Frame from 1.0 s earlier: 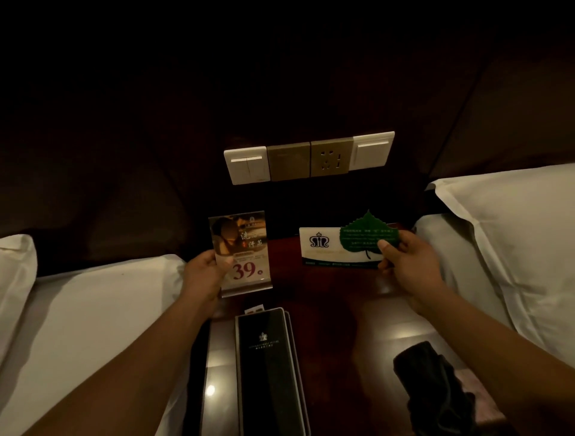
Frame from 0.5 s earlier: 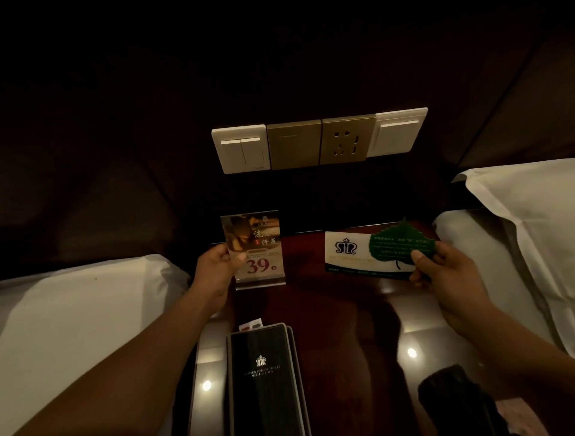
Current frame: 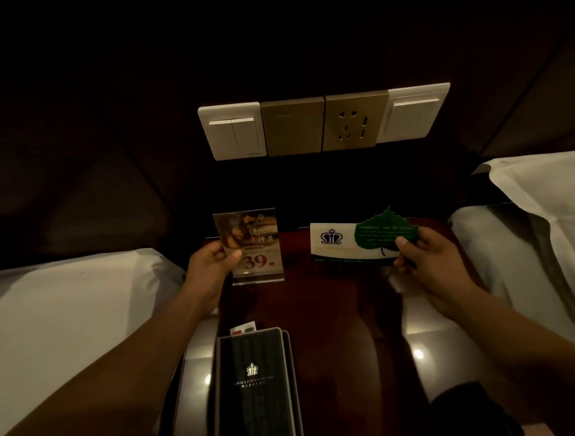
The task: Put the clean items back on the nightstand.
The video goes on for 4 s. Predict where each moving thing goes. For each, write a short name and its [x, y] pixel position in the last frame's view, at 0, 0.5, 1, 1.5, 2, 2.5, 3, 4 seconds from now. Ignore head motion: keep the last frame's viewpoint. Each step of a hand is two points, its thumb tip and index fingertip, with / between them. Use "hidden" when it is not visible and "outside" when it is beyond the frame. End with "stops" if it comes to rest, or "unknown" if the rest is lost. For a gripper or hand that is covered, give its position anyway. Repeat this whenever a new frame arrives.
white card with green leaf: [362, 240] [351, 241] [347, 240] [346, 242] [350, 244] stops
right hand: [399, 239]/[393, 233] [384, 237]/[378, 230] [378, 236]/[371, 229] [376, 238]/[369, 228] [381, 242]/[374, 237] [379, 241]/[375, 236] [377, 242]/[376, 237] [376, 244]/[382, 223]

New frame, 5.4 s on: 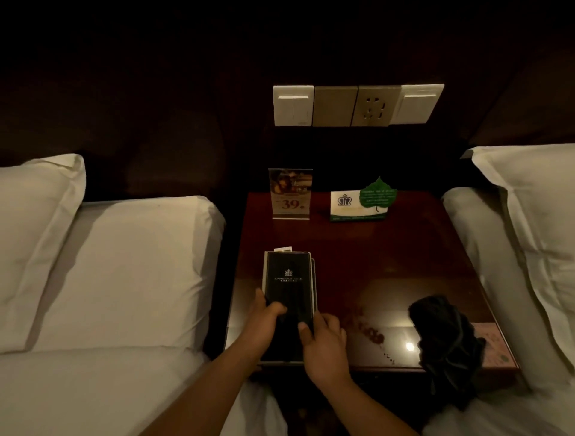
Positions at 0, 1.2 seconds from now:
left hand: [283, 309]/[282, 294] [251, 313]/[264, 306]
right hand: [304, 321]/[309, 312] [400, 315]/[402, 302]

